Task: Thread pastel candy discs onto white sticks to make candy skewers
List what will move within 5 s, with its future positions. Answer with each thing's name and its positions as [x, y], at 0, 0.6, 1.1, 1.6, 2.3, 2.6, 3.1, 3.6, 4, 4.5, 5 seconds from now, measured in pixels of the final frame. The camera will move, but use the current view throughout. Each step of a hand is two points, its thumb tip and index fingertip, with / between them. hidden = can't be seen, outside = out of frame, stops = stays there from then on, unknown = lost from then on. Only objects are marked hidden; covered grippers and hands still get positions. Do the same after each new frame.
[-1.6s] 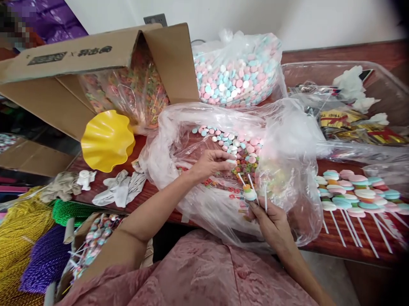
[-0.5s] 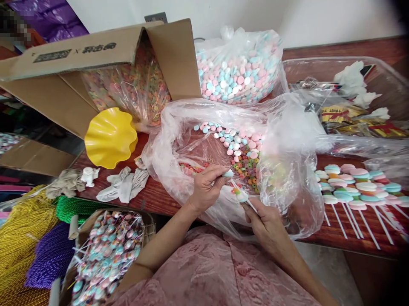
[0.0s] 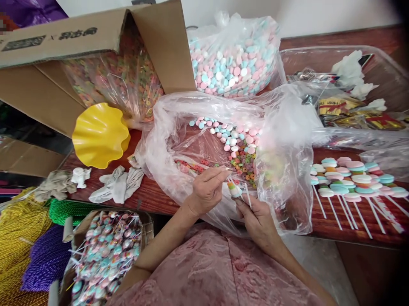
pastel candy skewer: [236, 191] [232, 186] [262, 180] [254, 184] [243, 192] [244, 189] [254, 184] stops
left hand: [222, 179]/[233, 173] [228, 177]/[227, 167] [240, 169]/[244, 168] [233, 167]/[238, 168] [232, 182]/[237, 180] [228, 172]/[227, 157] [225, 148]/[230, 148] [234, 151]/[237, 153] [230, 147]/[234, 150] [233, 153]/[237, 154] [242, 153]/[244, 152]
right hand: [238, 199]/[243, 214] [234, 197]/[237, 213] [256, 189]/[258, 204] [258, 195]/[261, 208] [249, 204]/[251, 214] [248, 200]/[251, 214] [256, 195]/[256, 210] stops

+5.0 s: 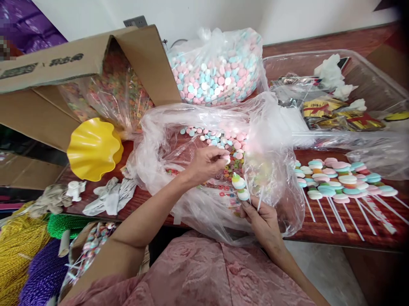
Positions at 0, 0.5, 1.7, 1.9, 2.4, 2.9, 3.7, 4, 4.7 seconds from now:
pastel candy skewer: [241, 189] [227, 193] [227, 194] [226, 195] [227, 197] [214, 190] [221, 187] [242, 186] [337, 185]
pink candy disc: [226, 158] [207, 176] [210, 179] [210, 181] [213, 185] hidden hidden hidden hidden
left hand: [227, 161]/[230, 159] [207, 179]/[207, 169] [212, 186]/[210, 175] [212, 188]/[212, 180] [214, 197]/[218, 190] [197, 170]/[205, 173] [211, 170]/[217, 171] [210, 172]/[213, 158] [212, 154]/[214, 155]
right hand: [242, 201]/[244, 217] [225, 209]/[231, 226] [229, 210]/[234, 223] [227, 211]/[231, 226] [228, 211]/[232, 224] [222, 209]/[222, 219] [230, 210]/[223, 216] unknown

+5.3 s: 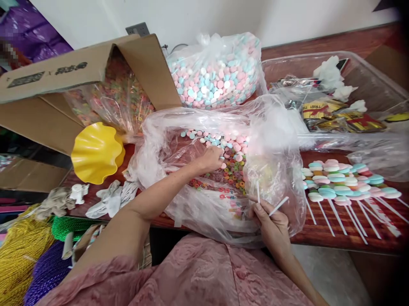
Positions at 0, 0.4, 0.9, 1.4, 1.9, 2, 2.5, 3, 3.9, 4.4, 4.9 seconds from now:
pastel candy skewer: [258, 192] [236, 189] [224, 194] [220, 196] [221, 198] [219, 200] [230, 201] [244, 195] [228, 201] [241, 197] [242, 195]
white candy stick: [279, 206] [252, 201] [238, 210] [239, 210] [242, 211] [237, 213] [245, 213] [258, 205] [238, 213] [251, 209] [257, 207]
blue candy disc: hidden [217, 163] [208, 182] [207, 184] [213, 184] [214, 186] [232, 202] hidden hidden hidden hidden
left hand: [219, 160]/[221, 161] [216, 164]/[219, 166] [210, 189]/[207, 176] [211, 190]/[206, 180] [210, 193]/[218, 189] [212, 191]/[215, 183] [229, 207]/[237, 201] [217, 182]/[222, 182] [217, 193]/[214, 187] [238, 198]/[240, 195] [222, 159]/[223, 161]
right hand: [254, 205]/[244, 199] [238, 204]/[230, 202] [230, 211]/[221, 204] [229, 212]/[221, 205] [224, 212]/[216, 210] [223, 212]/[214, 211] [229, 211]/[228, 225] [246, 207]/[249, 223] [233, 214]/[227, 217] [236, 207]/[237, 219] [242, 206]/[241, 220]

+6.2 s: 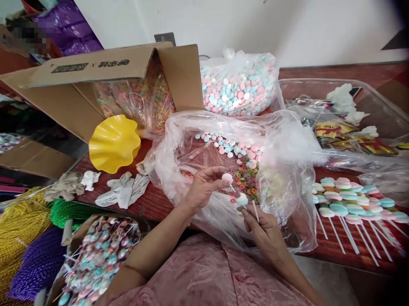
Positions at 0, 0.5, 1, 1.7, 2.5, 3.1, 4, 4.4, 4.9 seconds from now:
pastel candy skewer: [242, 200] [241, 203] [238, 203] [246, 204] [252, 200] [245, 204] [268, 199] [252, 204] [251, 205]
white candy stick: [256, 211] [252, 217] [249, 218] [261, 215] [263, 210] [257, 218] [289, 219] [265, 220] [259, 218]
pink candy disc: [227, 178] [227, 182] [230, 186] [245, 201] hidden hidden hidden hidden hidden
left hand: [232, 184]/[227, 171] [232, 188]/[227, 181] [233, 190]/[232, 180] [246, 204]/[253, 200] [236, 180]/[236, 179] [238, 195]/[236, 191] [233, 185]/[235, 188] [242, 182]/[239, 183] [251, 198]/[246, 198]
right hand: [243, 211]/[247, 228] [242, 215]/[241, 228] [239, 216]/[234, 225] [243, 212]/[244, 225] [253, 210]/[256, 225] [249, 217]/[244, 222] [265, 212]/[265, 227] [256, 218]/[257, 230] [251, 215]/[245, 219]

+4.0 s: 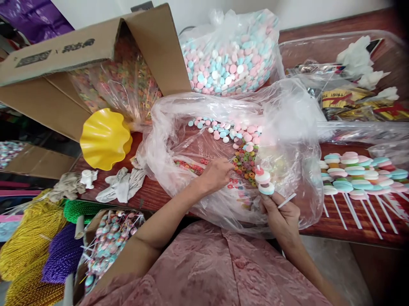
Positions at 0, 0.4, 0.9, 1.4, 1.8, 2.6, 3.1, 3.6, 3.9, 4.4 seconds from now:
pastel candy skewer: [265, 183] [249, 189] [247, 190] [252, 186] [248, 189] [249, 188] [238, 184] [232, 188] [233, 188] [229, 185]
white candy stick: [286, 201] [262, 203] [256, 201] [265, 194] [262, 198] [262, 198] [250, 198] [244, 204] [244, 204] [237, 203]
pink and blue candy disc: hidden hidden hidden hidden hidden [224, 140] [220, 165] [211, 168] [214, 170] [217, 173]
left hand: [229, 171]/[231, 174] [235, 168]/[234, 168] [244, 184]/[241, 184] [220, 141]/[216, 145] [219, 135]/[216, 141] [225, 140]/[228, 136] [225, 169]/[223, 162] [214, 169]/[212, 161] [217, 173]/[214, 164] [215, 177]/[221, 173]
right hand: [261, 196]/[262, 210] [252, 202]/[255, 213] [247, 200]/[242, 204] [253, 195]/[259, 209] [252, 197]/[254, 208] [255, 196]/[255, 208] [243, 196]/[240, 204] [238, 205]/[234, 210] [237, 204]/[233, 209] [237, 202]/[230, 206]

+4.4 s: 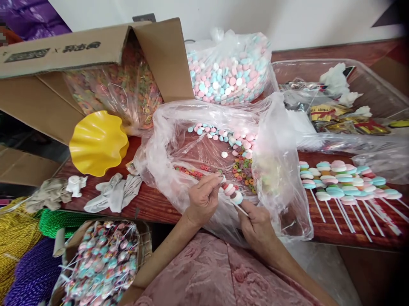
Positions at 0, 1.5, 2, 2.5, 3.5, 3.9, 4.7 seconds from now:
pastel candy skewer: [232, 192] [306, 195] stops
white candy stick: [242, 210] hidden hidden hidden [236, 189] [240, 187] [268, 184]
white candy disc: hidden hidden hidden [220, 147] [227, 177] [231, 173] [269, 186]
left hand: [221, 184]/[227, 179] [224, 155]/[221, 160] [210, 134]/[211, 137] [223, 150]/[224, 145] [229, 178]/[231, 177] [238, 178]/[234, 166] [245, 178]/[247, 175]

